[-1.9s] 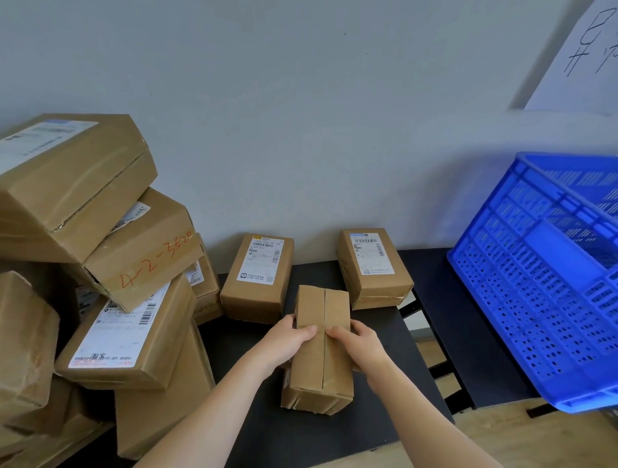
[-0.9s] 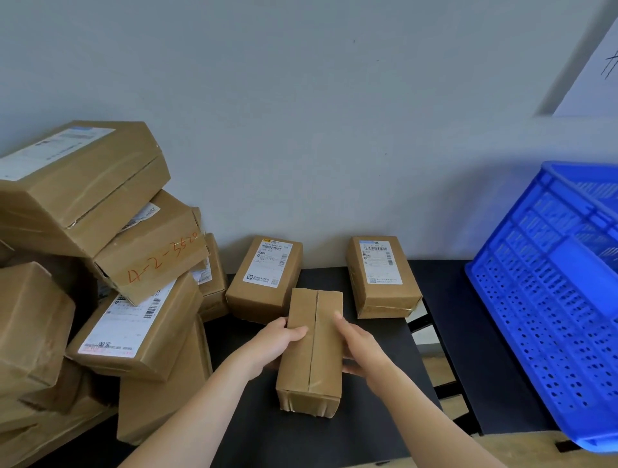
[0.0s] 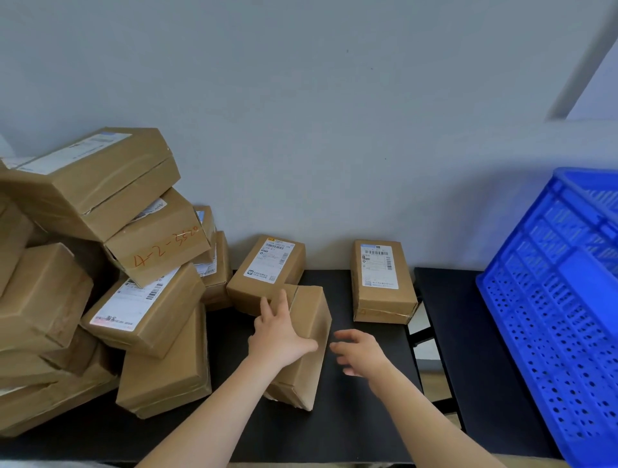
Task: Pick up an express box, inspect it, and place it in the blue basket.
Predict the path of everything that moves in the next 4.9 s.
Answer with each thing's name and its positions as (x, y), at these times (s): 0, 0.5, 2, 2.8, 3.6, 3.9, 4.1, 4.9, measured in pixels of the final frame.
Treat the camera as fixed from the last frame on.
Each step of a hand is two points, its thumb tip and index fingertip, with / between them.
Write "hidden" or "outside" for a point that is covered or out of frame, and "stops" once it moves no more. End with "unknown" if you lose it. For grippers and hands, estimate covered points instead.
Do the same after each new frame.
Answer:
dented cardboard box with white label: (300, 347) (310, 340) (323, 341) (330, 343) (330, 349) stops
left hand: (321, 339)/(280, 286) (310, 322)/(285, 298) (316, 324)/(295, 317) (327, 309)/(292, 303) (334, 319)/(308, 315) (333, 326)/(307, 318) (332, 325)/(305, 319) (331, 328)/(307, 326)
right hand: (331, 346)/(334, 332) (327, 331)/(340, 324) (331, 330)/(345, 314) (357, 307)/(357, 301) (332, 328)/(344, 316) (333, 330)/(341, 319) stops

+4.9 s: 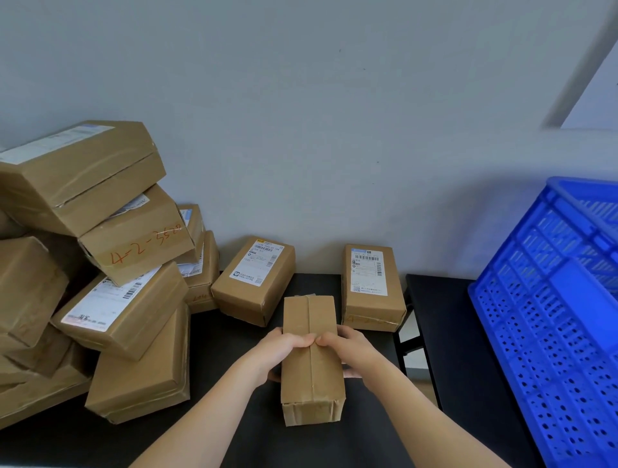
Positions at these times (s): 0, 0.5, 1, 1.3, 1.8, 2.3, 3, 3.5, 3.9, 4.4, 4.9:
dented cardboard box with white label: (312, 359) (307, 347) (311, 342) (309, 329) (308, 333) (309, 332) (308, 332) (313, 331) (308, 346) (315, 357) (312, 355)
left hand: (315, 334)/(292, 331) (295, 301)/(282, 311) (274, 282)/(281, 298) (295, 289)/(285, 293) (306, 299)/(282, 292) (307, 301)/(283, 290) (306, 305)/(284, 298) (303, 295)/(287, 316) (277, 282)/(289, 313) (307, 327)/(289, 326) (307, 339)/(287, 334)
right hand: (315, 337)/(325, 327) (324, 311)/(321, 317) (346, 290)/(338, 297) (339, 289)/(338, 292) (316, 313)/(326, 297) (321, 313)/(326, 301) (319, 314)/(324, 306) (328, 300)/(327, 309) (342, 291)/(330, 307) (320, 331)/(336, 320) (315, 339)/(333, 322)

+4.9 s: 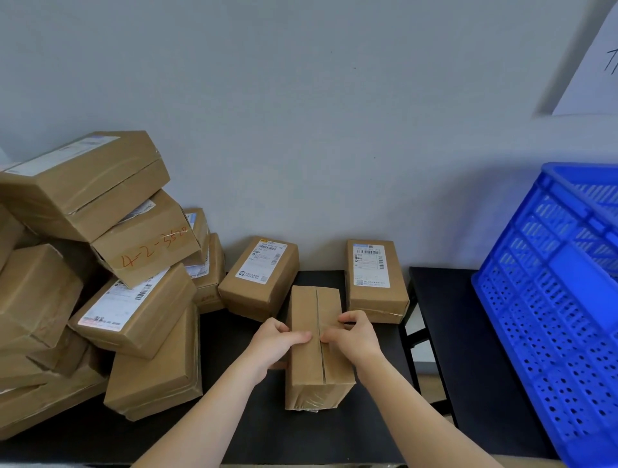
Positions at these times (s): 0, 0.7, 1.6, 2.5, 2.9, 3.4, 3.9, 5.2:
dented cardboard box with white label: (318, 347) (301, 348) (292, 358) (294, 338) (292, 318) (330, 233) (395, 238) outside
left hand: (312, 332)/(293, 328) (290, 333)/(274, 316) (315, 342)/(261, 301) (276, 330)/(279, 283) (277, 291)/(288, 257) (268, 203)/(247, 204) (379, 229)/(333, 222) outside
right hand: (320, 332)/(337, 315) (321, 331)/(328, 320) (325, 354)/(323, 340) (317, 279)/(322, 263) (312, 278)/(320, 255) (373, 217)/(384, 223) (452, 247)/(447, 250) outside

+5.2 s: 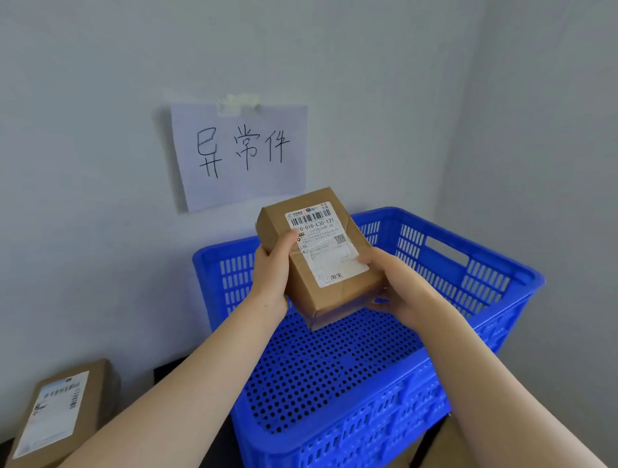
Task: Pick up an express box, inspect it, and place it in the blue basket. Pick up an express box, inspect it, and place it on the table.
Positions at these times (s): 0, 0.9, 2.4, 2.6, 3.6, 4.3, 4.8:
dented cardboard box with white label: (320, 258) (386, 280) (388, 295) (388, 295) hidden hidden hidden
left hand: (299, 229)/(294, 235) (377, 271)/(361, 277) (355, 272)/(344, 269) (329, 259)/(322, 255) outside outside outside
right hand: (357, 258)/(359, 258) (402, 273)/(408, 275) (370, 267)/(364, 265) (343, 259)/(333, 250) (4, 383)/outside outside outside

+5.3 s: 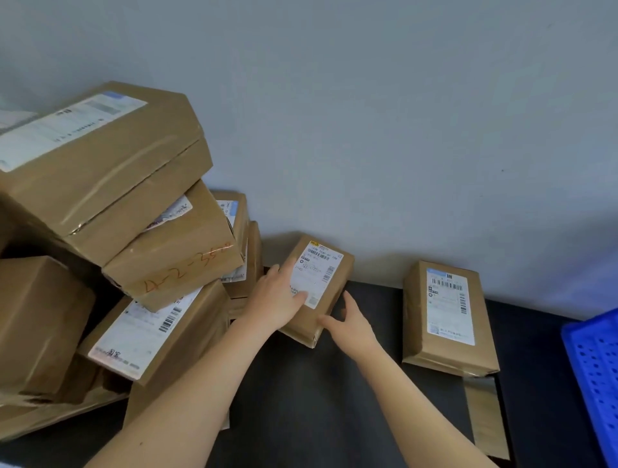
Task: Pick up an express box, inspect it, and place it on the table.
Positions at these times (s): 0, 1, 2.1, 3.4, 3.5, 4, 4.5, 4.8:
cardboard box with yellow-marked white label: (311, 288) (337, 378) (334, 381) (332, 364) (333, 363) (343, 364) stops
left hand: (305, 288)/(295, 249) (318, 365)/(294, 327) (331, 372)/(309, 356) (329, 342)/(293, 323) (328, 338)/(293, 321) (344, 341)/(307, 318) (341, 345)/(314, 330) (340, 345)/(315, 330)
right hand: (320, 313)/(343, 285) (352, 387)/(374, 357) (341, 372)/(361, 350) (344, 347)/(364, 315) (347, 342)/(362, 315) (347, 345)/(362, 326) (344, 346)/(358, 331) (343, 346)/(355, 332)

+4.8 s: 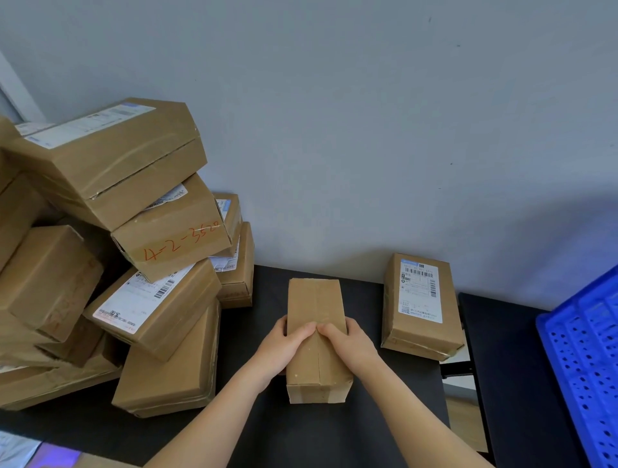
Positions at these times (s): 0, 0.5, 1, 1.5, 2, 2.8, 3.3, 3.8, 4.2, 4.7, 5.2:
cardboard box with yellow-marked white label: (318, 340) (318, 340) (320, 339) (327, 342) (315, 336) (325, 341) (325, 340) (325, 340) (322, 341) (313, 329) (314, 328)
left hand: (316, 319)/(297, 313) (315, 319)/(297, 313) (283, 312)/(288, 316) (299, 317)/(288, 312) (292, 308)/(278, 313) (321, 322)/(294, 306) (321, 323)/(293, 306) (321, 325)/(295, 310) (301, 307)/(301, 318) (284, 297)/(283, 297) (293, 298)/(280, 295)
right hand: (318, 320)/(334, 314) (318, 320)/(332, 315) (320, 321)/(338, 310) (294, 324)/(346, 282) (304, 315)/(340, 285) (321, 325)/(350, 308) (324, 324)/(351, 307) (324, 324)/(352, 306) (328, 321)/(352, 307) (331, 316)/(355, 300) (329, 300)/(343, 294)

